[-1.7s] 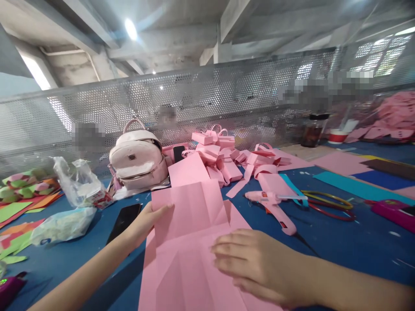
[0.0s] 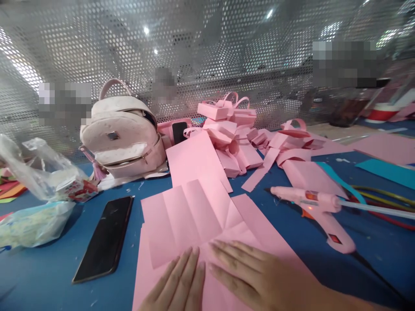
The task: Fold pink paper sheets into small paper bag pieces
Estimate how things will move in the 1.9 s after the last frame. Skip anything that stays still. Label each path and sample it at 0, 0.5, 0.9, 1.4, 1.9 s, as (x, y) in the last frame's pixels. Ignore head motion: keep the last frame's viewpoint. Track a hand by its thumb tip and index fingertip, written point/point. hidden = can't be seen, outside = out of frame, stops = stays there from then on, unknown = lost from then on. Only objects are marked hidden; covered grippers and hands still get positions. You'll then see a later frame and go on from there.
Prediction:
creased pink paper sheet: (196, 244) (200, 252) (205, 267) (211, 265) (221, 286)
right hand: (235, 307)/(208, 265) (243, 296)/(244, 250) (259, 252)/(266, 254) (259, 253)/(266, 261) unknown

